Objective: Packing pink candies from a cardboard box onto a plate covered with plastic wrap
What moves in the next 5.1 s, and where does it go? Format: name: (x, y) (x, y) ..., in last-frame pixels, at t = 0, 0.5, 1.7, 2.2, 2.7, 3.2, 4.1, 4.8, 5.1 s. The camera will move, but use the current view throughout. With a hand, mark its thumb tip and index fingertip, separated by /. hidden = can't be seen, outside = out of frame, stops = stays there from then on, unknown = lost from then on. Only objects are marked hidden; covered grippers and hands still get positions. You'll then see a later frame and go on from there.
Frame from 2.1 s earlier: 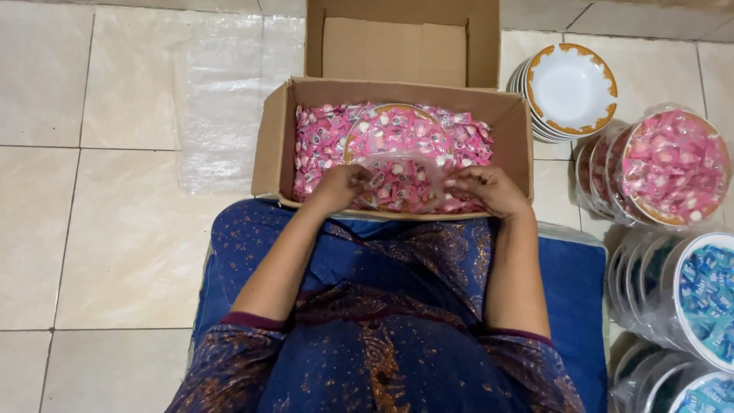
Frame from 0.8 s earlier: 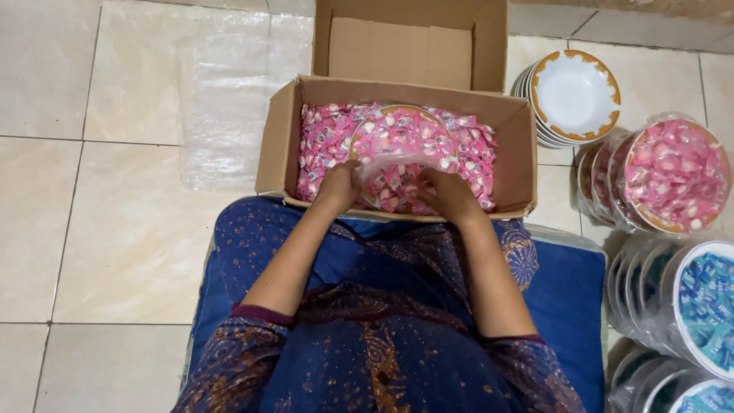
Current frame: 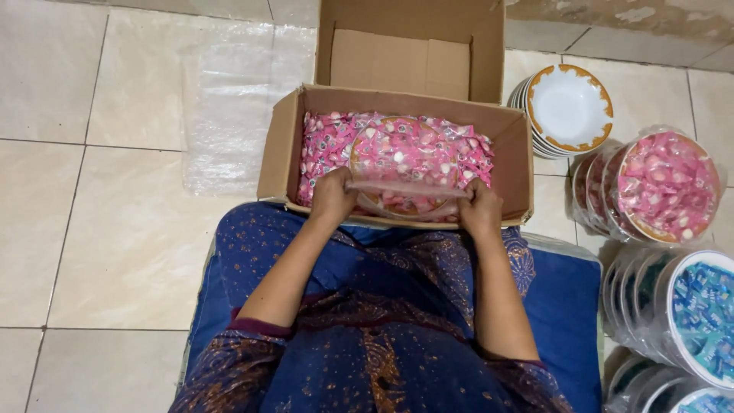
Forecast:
plate of pink candies in clear plastic bag: (405, 164) (407, 172) (406, 187) (403, 193) (402, 198) (402, 200) (407, 185) (434, 168) (441, 204)
left hand: (353, 191)/(349, 184) (365, 200)/(361, 184) (358, 253)/(358, 240) (343, 252)/(342, 250) (338, 271)/(343, 270) (335, 294)/(334, 299) (366, 181)/(366, 179) (368, 165)/(367, 146) (372, 190)/(378, 157)
right hand: (465, 198)/(467, 195) (463, 213)/(472, 199) (465, 265)/(471, 259) (472, 273)/(479, 271) (486, 293)/(489, 285) (503, 306)/(500, 306) (487, 286)/(496, 255) (464, 262)/(470, 260) (492, 219)/(477, 211)

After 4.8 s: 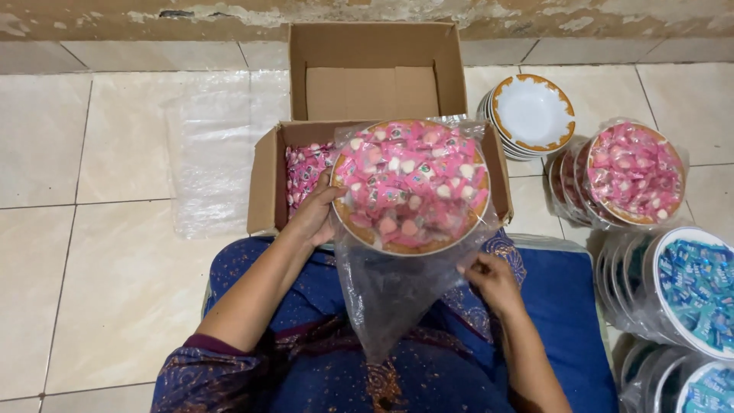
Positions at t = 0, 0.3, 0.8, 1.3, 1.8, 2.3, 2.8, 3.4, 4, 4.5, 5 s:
plate of pink candies in clear plastic bag: (409, 187) (418, 220) (420, 206) (436, 207) (405, 260) (398, 273) (502, 275) (568, 299) (543, 272) (552, 276) (552, 276)
left hand: (346, 192)/(343, 174) (351, 215)/(353, 184) (339, 210)/(339, 182) (328, 242)/(328, 235) (322, 209)/(357, 219) (336, 242)/(355, 240) (392, 202)/(384, 173) (371, 220)/(366, 203) (369, 216)/(367, 202) stops
right hand: (452, 273)/(457, 270) (468, 228)/(454, 221) (481, 206)/(468, 204) (501, 209)/(484, 202) (475, 252)/(462, 245) (471, 274)/(443, 264) (556, 318)/(547, 290) (577, 335)/(571, 322) (561, 304)/(572, 319) (557, 232)/(561, 227) (530, 143)/(530, 142)

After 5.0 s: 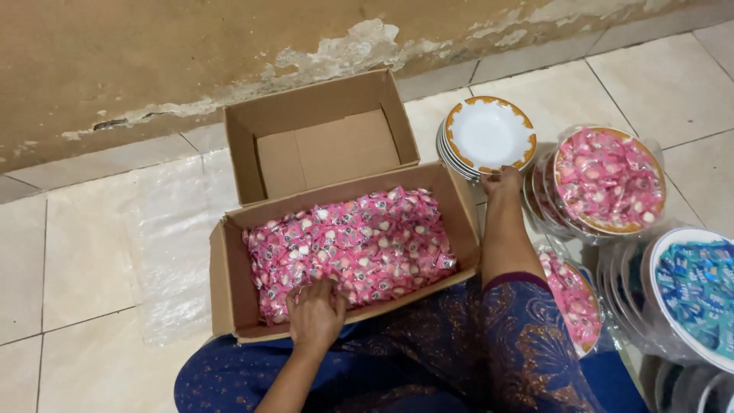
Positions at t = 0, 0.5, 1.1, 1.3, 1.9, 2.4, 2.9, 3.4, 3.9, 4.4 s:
empty white plate with gold rim: (490, 135) (489, 126) (484, 135) (435, 198) (391, 247) (383, 253) (383, 266) (371, 299) (376, 307) (369, 308)
empty clear plastic bag: (183, 247) (183, 247) (183, 247) (183, 247) (180, 254) (177, 253) (154, 198) (290, 189) (304, 227) (302, 233)
left hand: (341, 293)/(333, 284) (342, 291)/(334, 282) (335, 274)/(328, 271) (331, 267)/(328, 249) (173, 302)/(164, 301) (148, 265)/(149, 265) (140, 223)/(158, 229) (238, 233)/(254, 245) (246, 249)/(260, 264) (242, 257)/(255, 262)
right hand: (500, 170)/(499, 168) (496, 148)/(496, 156) (506, 182)/(515, 157) (480, 236)/(482, 195) (441, 270)/(448, 240) (435, 273)/(445, 246) (437, 281)/(441, 247) (428, 293)/(424, 248) (431, 291)/(420, 248) (427, 294)/(417, 256)

